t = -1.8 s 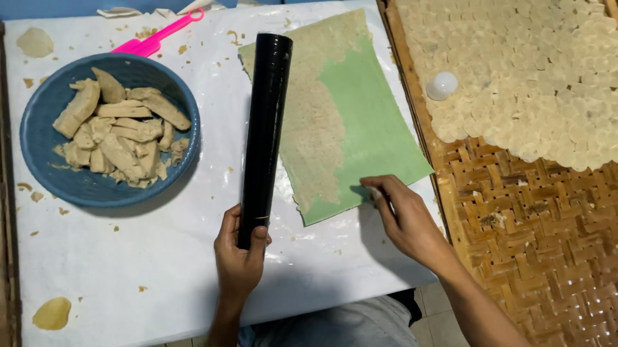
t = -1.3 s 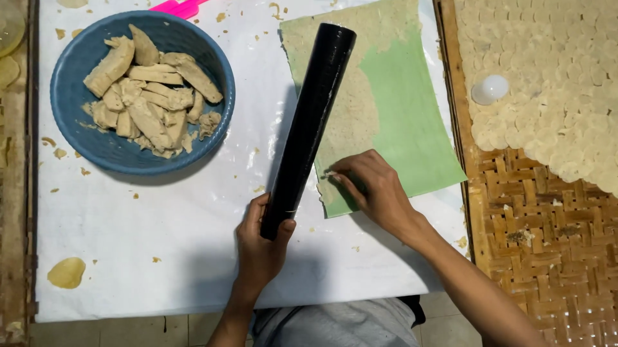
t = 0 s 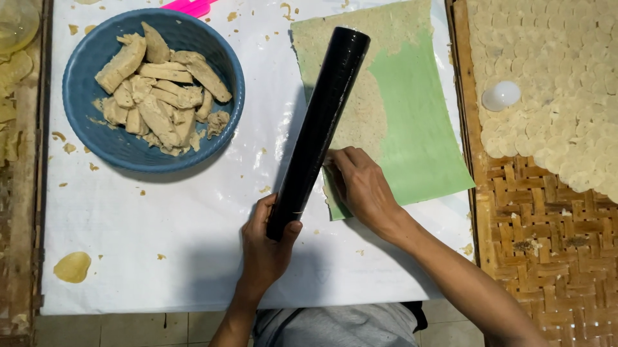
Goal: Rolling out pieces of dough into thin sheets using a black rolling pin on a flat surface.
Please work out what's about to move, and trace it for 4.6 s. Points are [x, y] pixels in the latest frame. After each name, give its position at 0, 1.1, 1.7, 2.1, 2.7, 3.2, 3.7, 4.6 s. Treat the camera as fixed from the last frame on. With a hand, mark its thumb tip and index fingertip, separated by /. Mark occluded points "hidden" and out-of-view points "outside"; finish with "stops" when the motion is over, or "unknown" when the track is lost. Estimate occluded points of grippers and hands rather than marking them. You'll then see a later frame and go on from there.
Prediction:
black rolling pin: [316, 133] [356, 138] [344, 133] [344, 129] [356, 147] [353, 158] [363, 193] [358, 147]
small dough scrap: [328, 157] hidden [313, 162] [313, 162] hidden hidden hidden hidden
left hand: [301, 224]/[283, 197] [318, 173]/[307, 143] [302, 135]/[279, 104] [307, 134]/[274, 101] [321, 169]/[309, 139] [328, 142]/[304, 108] [332, 236]/[318, 196] [306, 185]/[293, 159]
right hand: [335, 171]/[328, 155] [385, 131]/[373, 123] [343, 88]/[333, 62] [344, 79]/[337, 54] [364, 90]/[362, 76] [359, 117]/[355, 98] [376, 203]/[374, 183] [371, 181]/[371, 172]

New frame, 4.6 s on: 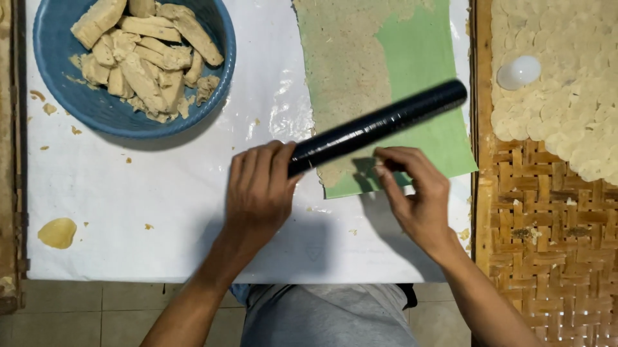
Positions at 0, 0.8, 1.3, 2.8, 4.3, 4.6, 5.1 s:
black rolling pin: [365, 130] [365, 131] [375, 130] [371, 190] [369, 110] [391, 96] [389, 96]
green sheet coated with thin dough: [386, 82] [377, 80] [379, 64] [377, 73] stops
left hand: [306, 172]/[292, 141] [314, 164]/[299, 138] [316, 152]/[319, 120] [318, 206]/[313, 179] [316, 107]/[313, 104] [292, 92]/[302, 107] [290, 94]/[301, 106]
right hand: [377, 166]/[377, 157] [354, 192]/[342, 177] [345, 178]/[348, 168] [367, 202]/[368, 175] [290, 180]/[304, 151] [283, 179]/[309, 141] [283, 197]/[303, 146]

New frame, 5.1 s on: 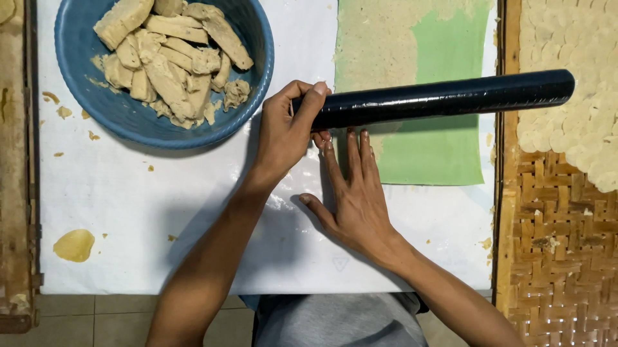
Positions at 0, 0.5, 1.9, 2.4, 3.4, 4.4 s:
black rolling pin: [430, 99] [430, 103] [428, 102] [427, 102] [407, 112] [393, 170]
left hand: [322, 87]/[329, 100] [322, 89]/[330, 101] [322, 88]/[329, 100] [322, 87]/[328, 100] [339, 134]/[353, 101] [346, 190]/[341, 140]
right hand: [300, 196]/[325, 142] [300, 199]/[333, 149] [373, 169]/[371, 169] [347, 169]/[349, 167] [412, 153]/[419, 145] [397, 165]/[406, 118]

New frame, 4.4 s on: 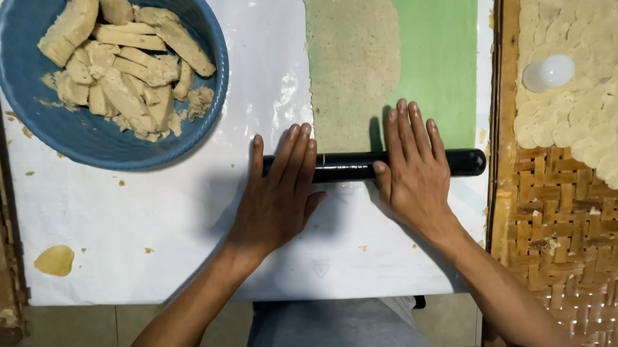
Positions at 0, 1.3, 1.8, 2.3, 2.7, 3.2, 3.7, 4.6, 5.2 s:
black rolling pin: [372, 166] [371, 216] [374, 221] [375, 178] [361, 154] [362, 191] [366, 227] [362, 240] [360, 239]
left hand: [326, 189]/[314, 138] [310, 226]/[299, 201] [349, 242]/[342, 203] [349, 191]/[344, 155] [362, 170]/[324, 109] [357, 269]/[332, 207] [353, 220]/[331, 208] [347, 217]/[332, 207] [344, 212]/[329, 207]
right hand: [376, 161]/[386, 109] [360, 173]/[359, 152] [362, 169]/[362, 161] [401, 149]/[403, 141] [382, 115]/[392, 69] [375, 219]/[391, 175] [371, 198]/[372, 184] [359, 177]/[355, 178] [369, 169]/[368, 164]

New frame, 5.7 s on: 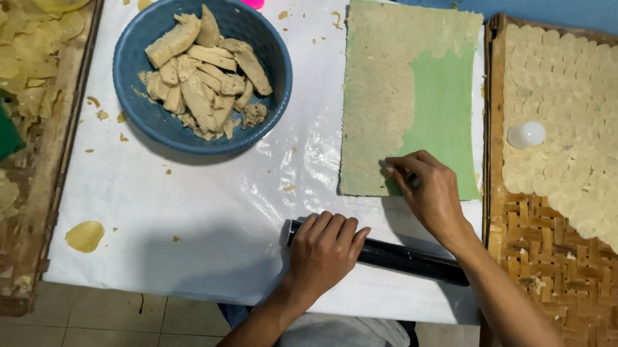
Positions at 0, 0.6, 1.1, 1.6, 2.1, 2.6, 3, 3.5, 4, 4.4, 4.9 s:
small pinch of dough: hidden hidden hidden hidden hidden [402, 160] [382, 169] [383, 166] [385, 166] [382, 167] [386, 170]
left hand: [364, 227]/[352, 227] [363, 230]/[352, 235] [360, 232]/[349, 236] [365, 238]/[353, 247] [367, 235]/[356, 234] [364, 229]/[356, 225] [363, 234]/[352, 226] [368, 272]/[358, 239] [355, 270]/[360, 236] [356, 269]/[359, 237] [359, 257]/[363, 224]
right hand: [394, 175]/[390, 161] [232, 88]/[231, 89] [228, 98]/[232, 86] [223, 110]/[218, 99] [224, 118]/[194, 71] [405, 162]/[399, 151] [386, 171]/[386, 165] [393, 172]/[389, 160] [389, 187]/[391, 184] [390, 170]/[388, 163] [399, 176]/[393, 156]

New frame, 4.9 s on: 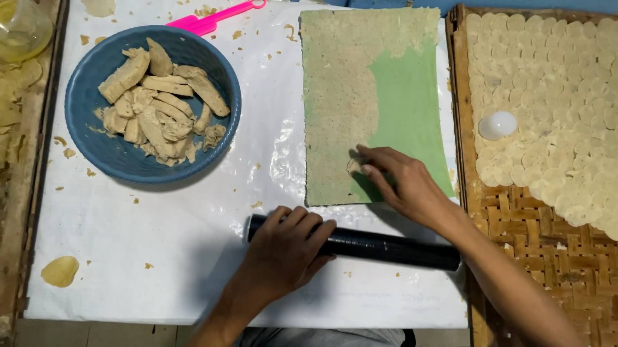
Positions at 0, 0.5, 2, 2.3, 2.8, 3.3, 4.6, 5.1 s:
black rolling pin: [353, 243] [360, 154] [367, 178] [369, 201] [366, 168] [366, 186] [374, 241] [370, 241]
left hand: [333, 256]/[332, 222] [342, 165]/[342, 136] [353, 203]/[342, 162] [332, 215]/[341, 197] [335, 183]/[332, 156] [348, 179]/[330, 144] [335, 257]/[321, 229] [335, 256]/[321, 230]
right hand: [365, 170]/[359, 151] [373, 133]/[374, 115] [383, 185]/[394, 147] [393, 211]/[391, 188] [390, 177]/[386, 152] [374, 178]/[379, 145] [359, 209]/[341, 192] [348, 207]/[335, 201]

